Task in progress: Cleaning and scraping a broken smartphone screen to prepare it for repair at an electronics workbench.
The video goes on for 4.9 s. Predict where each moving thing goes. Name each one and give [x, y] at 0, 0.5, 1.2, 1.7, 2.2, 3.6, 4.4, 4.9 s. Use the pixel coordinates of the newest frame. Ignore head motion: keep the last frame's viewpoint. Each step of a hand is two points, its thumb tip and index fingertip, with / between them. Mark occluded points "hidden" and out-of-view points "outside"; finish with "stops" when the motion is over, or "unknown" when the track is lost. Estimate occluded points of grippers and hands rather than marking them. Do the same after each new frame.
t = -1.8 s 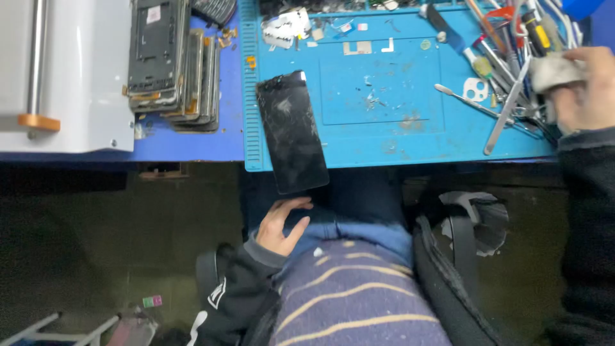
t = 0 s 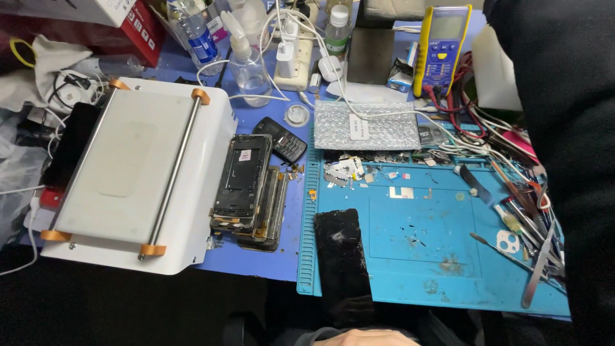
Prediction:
crumpled white cloth: hidden hidden [486, 315] [408, 223] outside outside [479, 261] [457, 279]

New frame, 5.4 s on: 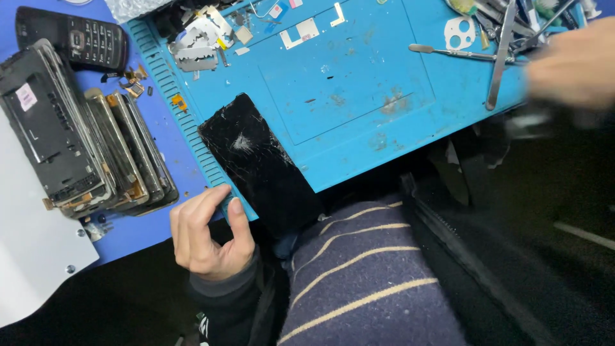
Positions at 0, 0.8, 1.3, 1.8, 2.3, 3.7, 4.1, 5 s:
crumpled white cloth: [538, 117] [334, 95] [313, 103] [309, 101] [349, 97] [423, 99] [423, 108] [389, 48]
left hand: [235, 191]/[223, 187] [214, 198]/[205, 195] [210, 199]/[202, 196] [211, 197]/[203, 194] [211, 199]/[205, 196] [222, 200]/[218, 198] [222, 196]/[218, 193] [224, 193]/[219, 190]
right hand: [445, 132]/[387, 134] [373, 100]/[331, 99] [356, 105]/[306, 98] [355, 98]/[304, 98] [402, 119]/[364, 117] [469, 108]/[432, 103] [472, 105]/[426, 104] [418, 53]/[392, 42]

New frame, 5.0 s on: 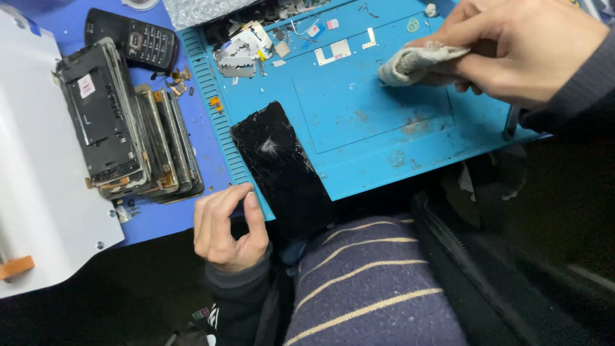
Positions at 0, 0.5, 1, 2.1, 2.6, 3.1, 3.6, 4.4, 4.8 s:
cracked black smartphone screen: [283, 171] [283, 171] [283, 171] [283, 171] [283, 171] [283, 171] [283, 171] [245, 186] [244, 182]
crumpled white cloth: [419, 63] [495, 179] [450, 142] [567, 253] [534, 245] [326, 93] [337, 104] [295, 109] [311, 145]
left hand: [247, 189]/[244, 185] [245, 191]/[243, 187] [247, 192]/[244, 189] [241, 192]/[238, 189] [239, 194]/[237, 190] [240, 197]/[236, 193] [239, 197]/[235, 194] [242, 226]/[219, 210] [241, 221]/[220, 203]
right hand: [447, 71]/[422, 58] [520, 163]/[484, 173] [494, 141]/[436, 135] [521, 199]/[504, 202] [506, 209]/[461, 227] [356, 100]/[303, 81] [387, 119]/[338, 109] [328, 119]/[281, 102] [346, 157]/[300, 148]

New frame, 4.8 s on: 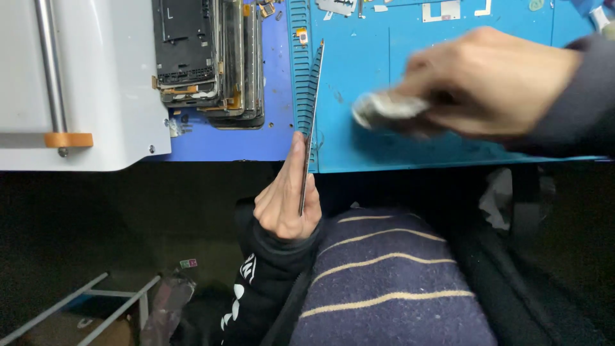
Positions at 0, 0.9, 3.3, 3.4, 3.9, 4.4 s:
cracked black smartphone screen: [310, 127] [340, 184] [364, 145] [364, 149] [353, 147] [398, 170]
crumpled white cloth: [389, 109] hidden outside outside outside hidden
left hand: [306, 164]/[293, 138] [317, 238]/[307, 201] [342, 98]/[403, 77] [341, 99]/[403, 84] [325, 108]/[378, 75] [339, 115]/[432, 87]

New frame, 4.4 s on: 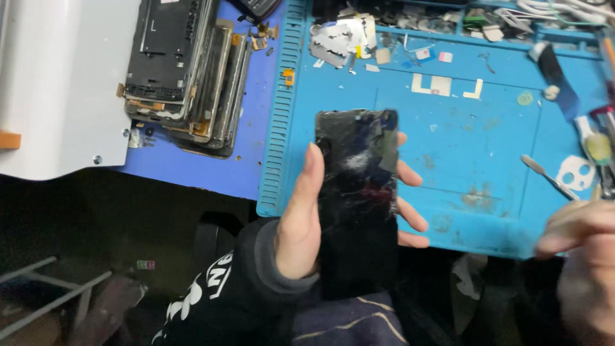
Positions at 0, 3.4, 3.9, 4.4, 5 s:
cracked black smartphone screen: [357, 204] [373, 207] [377, 210] [374, 210] [404, 144]
metal scalpel: hidden hidden hidden [453, 124] [499, 101]
left hand: [307, 143]/[392, 134] [349, 141]/[409, 150] [355, 159]/[408, 174] [365, 172]/[397, 150] [277, 146]/[380, 134]

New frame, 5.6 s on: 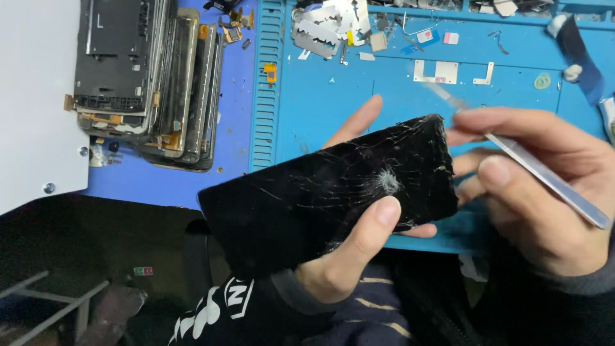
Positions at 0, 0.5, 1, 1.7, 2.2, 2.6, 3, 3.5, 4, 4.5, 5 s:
cracked black smartphone screen: [329, 198] [327, 194] [345, 199] [354, 204] [352, 199] [352, 195] [347, 198] [349, 201] [350, 190] [345, 190] [336, 185]
metal scalpel: [524, 161] [546, 160] [561, 160] [566, 160] [547, 156] [538, 157] [536, 163] [535, 163] [540, 168] [550, 164] [543, 178]
left hand: [392, 209]/[370, 115] [377, 209]/[355, 137] [403, 218]/[362, 142] [414, 223]/[363, 146] [417, 222]/[371, 152] [413, 217]/[375, 146] [408, 221]/[370, 148] [412, 220]/[374, 139] [410, 213]/[368, 134] [401, 217]/[359, 139] [382, 213]/[335, 143]

